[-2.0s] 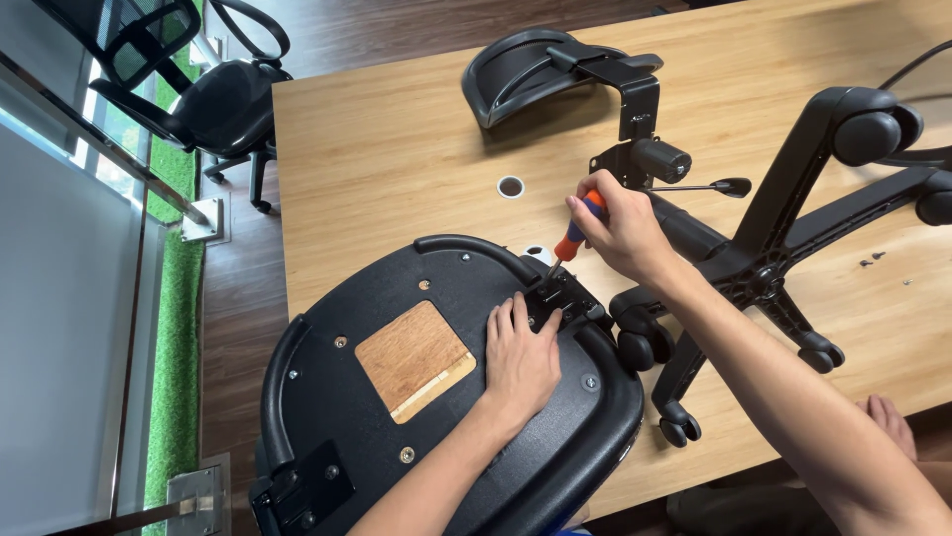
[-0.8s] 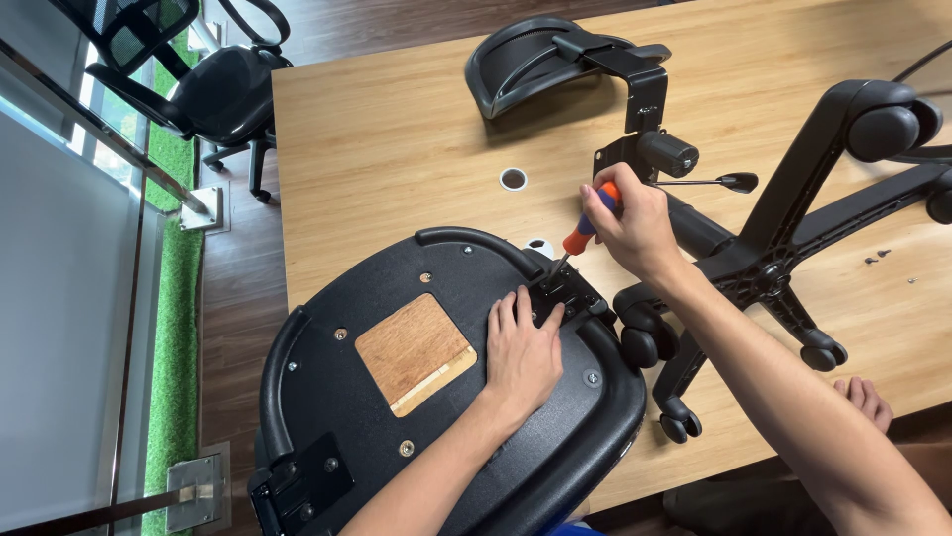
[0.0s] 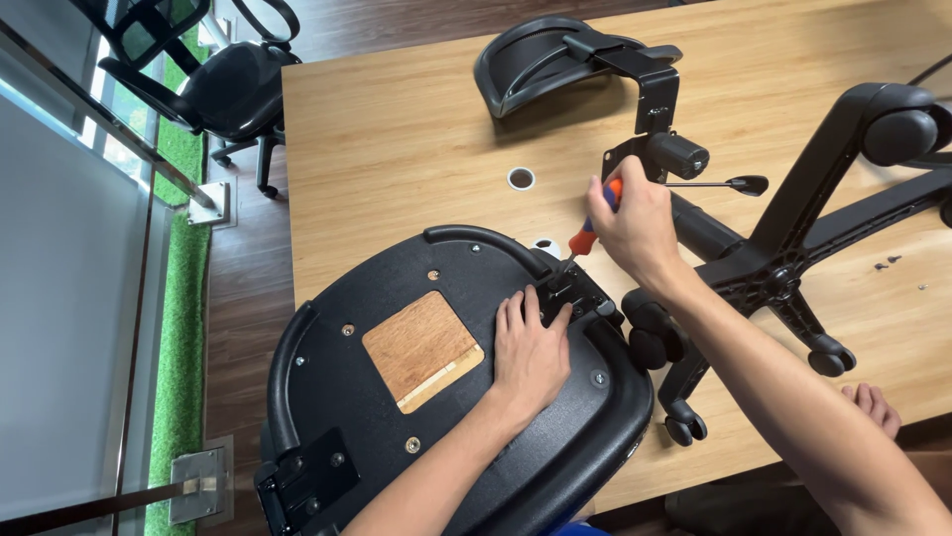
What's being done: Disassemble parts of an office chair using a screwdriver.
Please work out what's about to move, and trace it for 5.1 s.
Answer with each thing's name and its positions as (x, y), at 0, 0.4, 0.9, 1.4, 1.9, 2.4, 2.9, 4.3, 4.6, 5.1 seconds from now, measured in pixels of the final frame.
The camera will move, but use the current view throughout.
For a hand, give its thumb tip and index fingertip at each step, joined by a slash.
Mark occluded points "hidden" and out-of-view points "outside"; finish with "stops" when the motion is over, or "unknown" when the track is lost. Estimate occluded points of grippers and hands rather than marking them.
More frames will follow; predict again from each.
left hand: (562, 334)/(566, 303) (560, 334)/(565, 303) (561, 333)/(564, 303) (559, 335)/(564, 303) (559, 335)/(565, 302) (559, 334)/(564, 302) (560, 333)/(563, 302) (571, 324)/(550, 290) stops
right hand: (587, 178)/(607, 189) (594, 178)/(612, 188) (594, 177)/(612, 188) (574, 195)/(616, 196) (571, 229)/(567, 208) (552, 214)/(568, 190) (570, 205)/(591, 199) (588, 209)/(591, 197) (568, 204)/(582, 186) (566, 203)/(574, 178)

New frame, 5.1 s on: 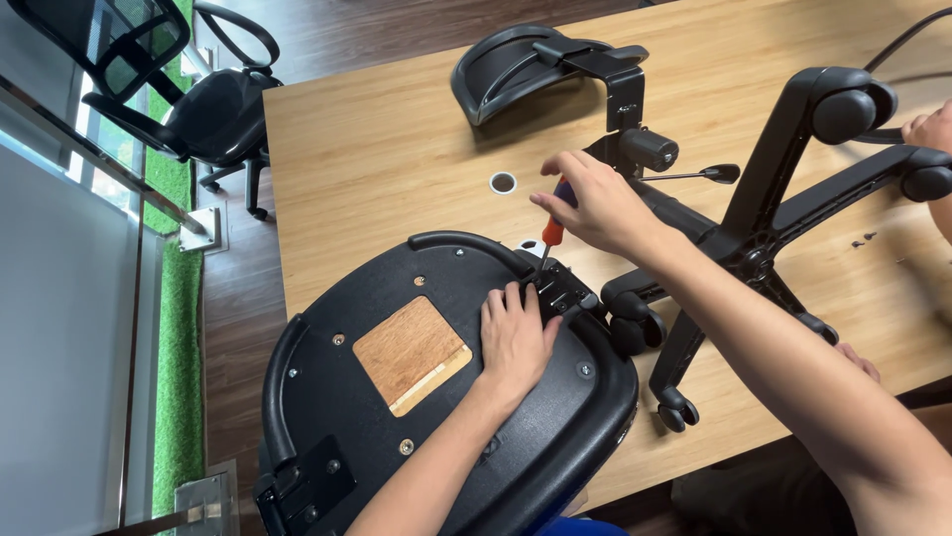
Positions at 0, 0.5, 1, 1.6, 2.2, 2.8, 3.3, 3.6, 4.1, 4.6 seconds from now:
screwdriver with orange and blue handle: (555, 226) (553, 233) (566, 231) (606, 251) (591, 304) (593, 310) (593, 305) (583, 270) (571, 256) (561, 252)
black chair seat with wooden square: (443, 384) (442, 385) (443, 385) (443, 386) (443, 384) (444, 383) (446, 381) (445, 378) (442, 347) (442, 339)
small black screw: hidden hidden hidden hidden hidden hidden (530, 285) (526, 240) hidden hidden
right hand: (539, 202)/(546, 178) (536, 194)/(565, 186) (563, 213)/(566, 200) (568, 194)/(559, 185) (528, 280)/(546, 272) (539, 285)/(544, 277) (539, 283)/(535, 278) (532, 242)/(532, 239) (543, 237)/(544, 234) (531, 224)/(529, 222)

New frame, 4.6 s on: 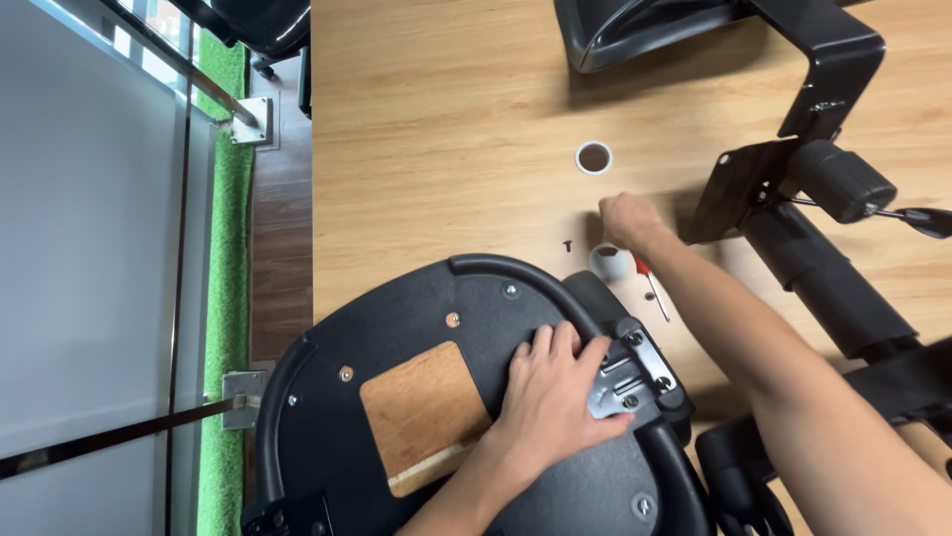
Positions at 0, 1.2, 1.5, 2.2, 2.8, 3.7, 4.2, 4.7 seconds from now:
screwdriver with orange and blue handle: (643, 268) (710, 413) (718, 422) (706, 418) (699, 424) (693, 425) (682, 432) (685, 449)
black chair seat with wooden square: (469, 417) (454, 491) (454, 490) (454, 485) (453, 486) (456, 494) stops
left hand: (625, 422)/(603, 345) (632, 447)/(652, 412) (635, 450)/(649, 412) (633, 447)/(646, 407) (632, 446)/(648, 408) (655, 420)/(661, 403) (664, 429)/(657, 401) (663, 427)/(653, 402)
right hand: (612, 225)/(610, 219) (719, 350)/(756, 357) (745, 359)/(777, 363) (736, 347)/(762, 370) (704, 343)/(767, 383) (679, 376)/(727, 365) (680, 413)/(712, 369) (717, 438)/(705, 386)

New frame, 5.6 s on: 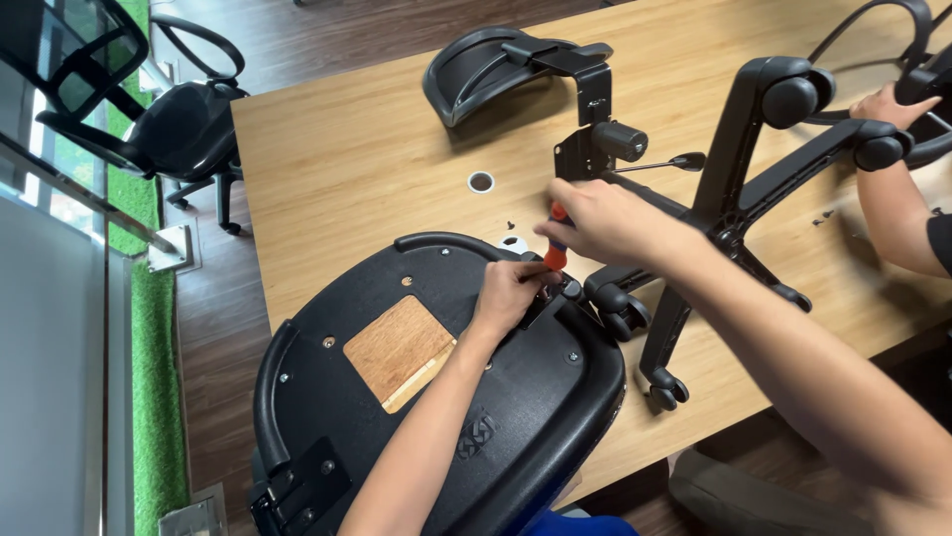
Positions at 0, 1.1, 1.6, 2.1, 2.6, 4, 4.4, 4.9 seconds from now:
screwdriver with orange and blue handle: (556, 249) (560, 248) (565, 259) (574, 253) (563, 253) (582, 268) (576, 267) (588, 241)
black chair seat with wooden square: (434, 383) (440, 386) (446, 397) stops
left hand: (548, 275)/(555, 263) (389, 258)/(361, 274) (386, 257)/(368, 286) (405, 267)/(385, 289) stops
right hand: (543, 231)/(561, 212) (549, 226)/(556, 212) (554, 244)/(550, 226) (554, 233)/(572, 224) (545, 242)/(551, 215) (575, 271)/(562, 240) (575, 268)/(560, 252) (573, 206)/(560, 190)

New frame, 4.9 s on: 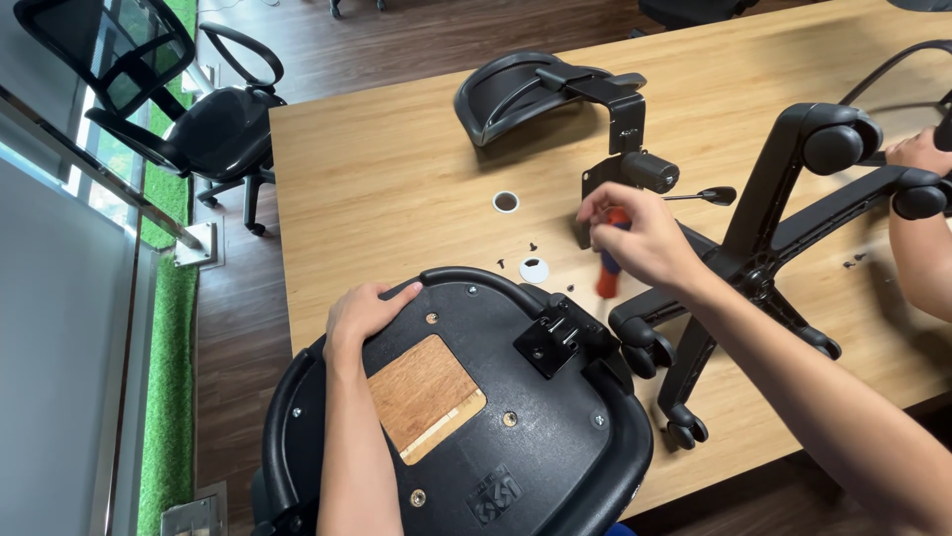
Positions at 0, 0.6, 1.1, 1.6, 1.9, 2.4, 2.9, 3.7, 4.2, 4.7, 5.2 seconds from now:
screwdriver with orange and blue handle: (608, 274) (600, 346) (600, 341) (584, 310) (575, 295) (564, 273) (578, 247) (606, 196) (493, 256) (478, 281) (501, 265)
black chair seat with wooden square: (455, 412) (454, 414) (455, 410) (450, 399) (450, 389) (452, 390) (458, 398) (460, 390) (441, 379) (437, 380) (441, 395)
black loop armrest with metal bracket: (573, 329) (573, 329) (573, 329) (573, 329) (573, 329) (573, 329) (573, 329) (499, 183) (416, 210) (410, 223) (397, 224)
small black screw: hidden hidden hidden hidden hidden (505, 252) (499, 229) stops
left hand: (419, 287)/(399, 308) (420, 289)/(397, 307) (421, 288)/(397, 306) (422, 286)/(396, 300) (426, 288)/(397, 298) (430, 285)/(399, 294) (440, 285)/(410, 293) (440, 287)/(412, 294) (437, 289)/(408, 304) (440, 294)/(413, 302) (446, 299)/(416, 309)
right hand: (595, 238)/(583, 221) (531, 331)/(551, 308) (535, 319)/(539, 311) (549, 272)/(549, 269) (526, 265)/(524, 263) (510, 274)/(516, 272) (549, 316)/(570, 307) (538, 175)/(562, 165) (462, 212)/(468, 213) (459, 237)/(466, 242) (456, 222)/(457, 230)

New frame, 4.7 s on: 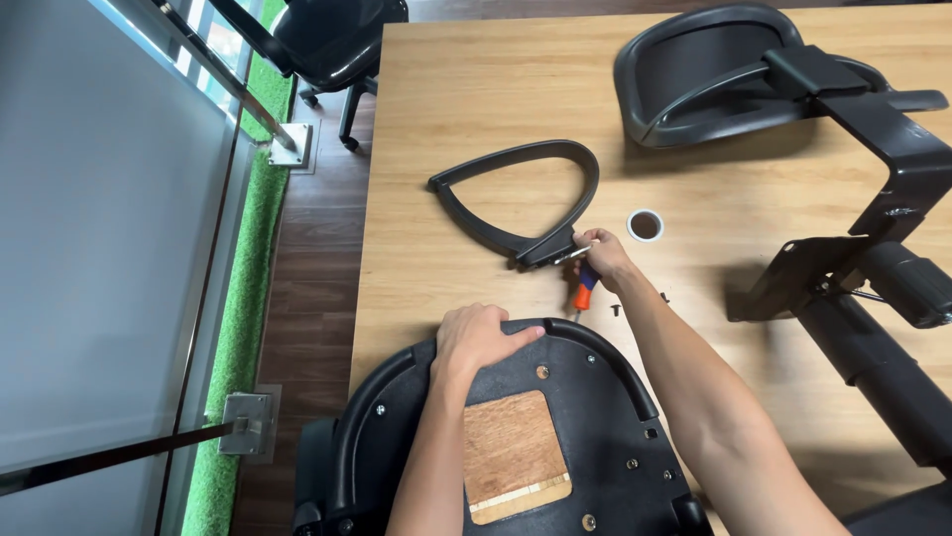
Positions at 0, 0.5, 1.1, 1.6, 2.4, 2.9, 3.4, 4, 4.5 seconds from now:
screwdriver with orange and blue handle: (583, 293) (624, 298) hidden hidden (638, 261) (623, 275) (578, 260) (573, 283) (570, 274)
black chair seat with wooden square: (513, 444) (514, 459) (538, 455) (539, 459) (550, 456) (551, 450) (550, 448) (546, 450) (559, 449)
black loop armrest with metal bracket: (518, 203) (504, 212) (509, 215) (525, 221) (563, 241) (560, 226) (539, 231) (529, 237) (499, 218)
left hand: (542, 336)/(503, 326) (547, 342)/(505, 333) (585, 358)/(540, 346) (527, 356)/(510, 334) (472, 361)/(449, 367) (472, 357)/(448, 361) (473, 353)/(451, 357) (471, 355)/(449, 358) (502, 339)/(477, 338)
right hand: (574, 233)/(581, 241) (581, 228)/(577, 234) (551, 288)/(557, 269) (561, 271)/(570, 263) (610, 157)/(614, 174) (614, 174)/(606, 199) (630, 189)/(615, 203) (601, 237)/(603, 242) (595, 215)/(588, 204)

